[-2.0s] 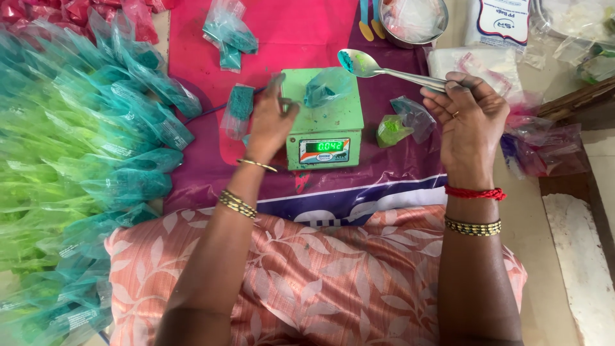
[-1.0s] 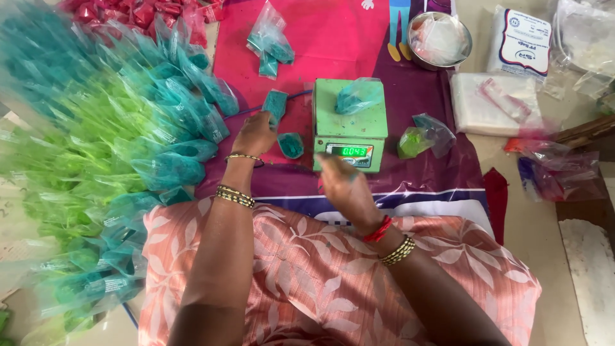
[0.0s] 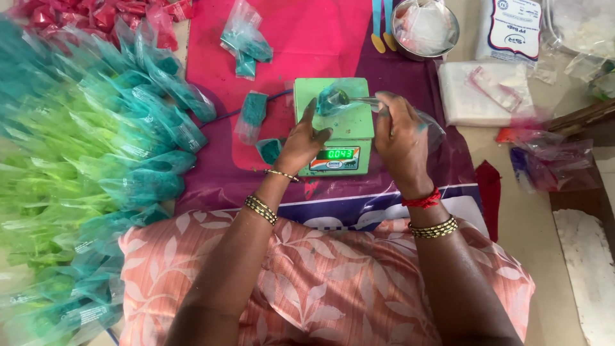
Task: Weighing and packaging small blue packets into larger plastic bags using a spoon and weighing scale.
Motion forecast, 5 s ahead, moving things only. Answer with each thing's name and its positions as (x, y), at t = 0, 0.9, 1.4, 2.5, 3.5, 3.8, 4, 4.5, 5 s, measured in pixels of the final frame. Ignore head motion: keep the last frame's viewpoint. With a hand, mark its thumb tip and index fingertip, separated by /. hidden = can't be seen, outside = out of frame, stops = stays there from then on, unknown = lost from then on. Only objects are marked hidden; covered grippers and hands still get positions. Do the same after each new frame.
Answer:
steel spoon: (363, 100) (361, 101) (364, 101) (383, 101) (396, 88) (373, 111) (365, 122) (310, 143) (376, 126)
left hand: (329, 132)/(311, 98) (334, 132)/(316, 97) (336, 132)/(319, 95) (334, 130)/(317, 96) (259, 112)/(254, 92) (253, 134)/(246, 116) (253, 134)/(245, 119) (255, 136)/(250, 130) (247, 137)/(245, 131)
right hand: (384, 107)/(381, 96) (389, 103)/(386, 94) (402, 96)/(399, 88) (426, 103)/(423, 95) (452, 102)/(448, 95) (425, 122)/(419, 116) (415, 132)/(410, 126) (340, 152)/(336, 142) (314, 172)/(305, 158)

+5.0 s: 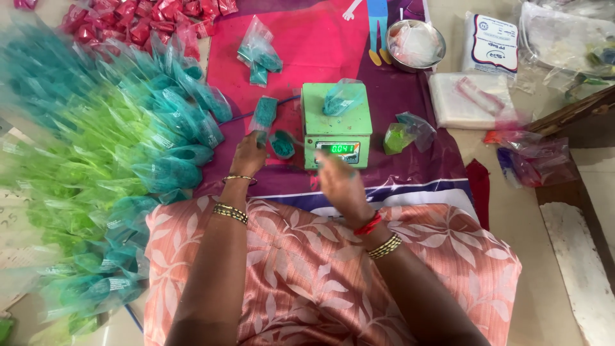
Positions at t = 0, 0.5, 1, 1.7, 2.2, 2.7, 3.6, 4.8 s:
steel spoon: (375, 123) (444, 101) (451, 113) (440, 119) (437, 121) (434, 119) (442, 123) (442, 118)
clear packet of teal powder: (341, 98) (341, 98) (344, 81) (230, 44) (217, 55) stops
clear packet of teal powder: (266, 56) (266, 56) (266, 56) (266, 56) (278, 56) (256, 41) (254, 139) (293, 100)
left hand: (261, 143)/(260, 138) (259, 132)/(258, 126) (348, 98)/(347, 91) (225, 44)/(227, 42) (272, 53)/(263, 46) (260, 39)/(259, 33) (246, 133)/(246, 135) (288, 87)/(286, 85)
right hand: (321, 166)/(314, 153) (484, 141)/(489, 137) (491, 145)/(496, 140) (485, 140)/(486, 136) (482, 140)/(480, 132) (478, 138)/(476, 134) (485, 140)/(485, 135) (489, 137)/(487, 132)

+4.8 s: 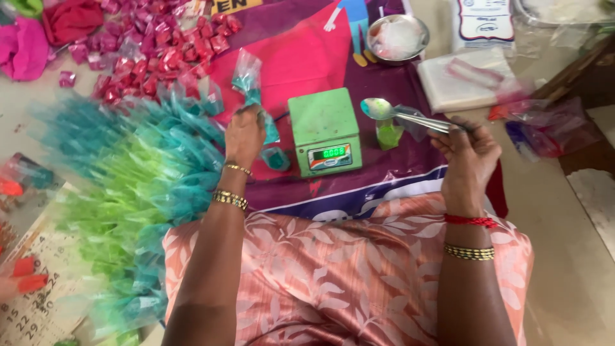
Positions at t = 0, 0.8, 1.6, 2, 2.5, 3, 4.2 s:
steel spoon: (404, 116) (413, 115) (408, 131) (407, 128) (393, 131) (322, 71) (310, 97)
clear packet of teal powder: (267, 127) (313, 107) (313, 107) (313, 107) (313, 107) (313, 107) (309, 111)
left hand: (260, 116)/(259, 114) (288, 119)/(284, 111) (254, 164)/(256, 162) (256, 168)/(259, 164) (262, 167)/(265, 164) (273, 166)/(273, 160) (311, 149)/(301, 127)
right hand: (454, 126)/(452, 121) (461, 125)/(457, 119) (450, 143)/(450, 139) (449, 143)/(449, 137) (434, 142)/(433, 136) (358, 46)/(356, 46) (323, 94)/(314, 83)

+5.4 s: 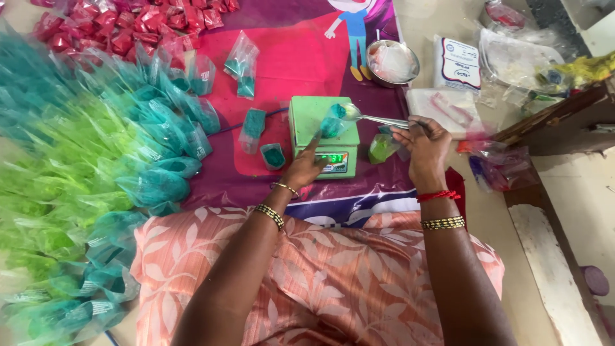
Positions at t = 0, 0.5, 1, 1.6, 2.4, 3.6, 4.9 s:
steel spoon: (373, 118) (439, 117) (491, 117) (510, 115) (481, 111) (320, 176) (332, 108)
nearly empty clear packet with teal powder: (392, 137) (392, 137) (392, 137) (391, 127) (349, 184) (294, 180) (293, 179)
left hand: (328, 161)/(317, 129) (325, 166)/(323, 145) (333, 207)/(335, 198) (408, 148)/(403, 147) (346, 178)/(346, 170) (284, 177)/(286, 171) (284, 177)/(286, 172)
right hand: (413, 123)/(409, 120) (476, 141)/(474, 139) (525, 150)/(522, 146) (542, 151)/(540, 147) (523, 142)/(523, 139) (353, 181)/(346, 173) (350, 101)/(338, 88)

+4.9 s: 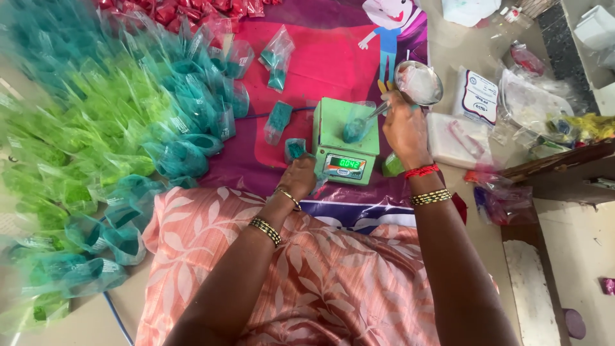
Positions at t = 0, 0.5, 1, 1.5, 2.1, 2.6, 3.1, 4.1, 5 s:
steel spoon: (375, 113) (387, 119) (389, 146) (345, 176) (390, 164) (433, 163) (440, 165) (424, 166) (426, 170)
clear packet of teal powder: (356, 126) (356, 126) (356, 126) (356, 126) (356, 126) (356, 126) (366, 109) hidden hidden
clear packet of teal powder: (278, 119) (278, 119) (278, 119) (278, 119) (278, 119) (278, 119) (278, 119) (278, 119) (272, 135)
nearly empty clear packet with teal powder: (317, 175) (318, 175) (313, 174) (313, 175) (310, 180) (323, 203) stops
left hand: (309, 172)/(311, 167) (310, 172)/(313, 166) (306, 168)/(308, 163) (305, 168)/(308, 163) (302, 173)/(309, 162) (313, 198)/(320, 194) (374, 121)/(375, 100) (277, 108)/(283, 96) (270, 122)/(266, 113)
right hand: (393, 110)/(384, 96) (423, 114)/(417, 106) (433, 153)/(430, 147) (379, 179)/(371, 172) (430, 185)/(429, 178) (467, 196)/(467, 191) (471, 197)/(472, 192) (466, 189)/(465, 184) (463, 189)/(461, 185)

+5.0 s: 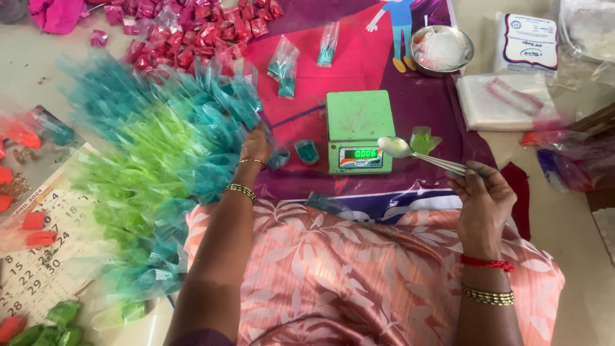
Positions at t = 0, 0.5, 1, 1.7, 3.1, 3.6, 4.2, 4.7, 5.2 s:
steel spoon: (421, 157) (413, 161) (415, 160) (415, 162) (434, 156) (436, 134) (381, 104) (379, 108) (383, 110)
clear packet of teal powder: (274, 152) (279, 153) (267, 129) (323, 113) (361, 108) (361, 108) (357, 109) stops
left hand: (269, 140)/(265, 132) (275, 146)/(271, 137) (261, 126)/(265, 122) (313, 97)/(325, 85) (321, 188)/(324, 177) (321, 193)/(327, 182) (344, 149)/(340, 128) (358, 146)/(347, 119) (357, 146)/(344, 119)
right hand: (471, 171)/(468, 165) (464, 172)/(460, 167) (466, 170)/(462, 164) (466, 172)/(462, 166) (477, 175)/(479, 169) (480, 153)/(485, 148) (396, 113)/(392, 101) (403, 109)/(403, 102) (408, 112)/(409, 105)

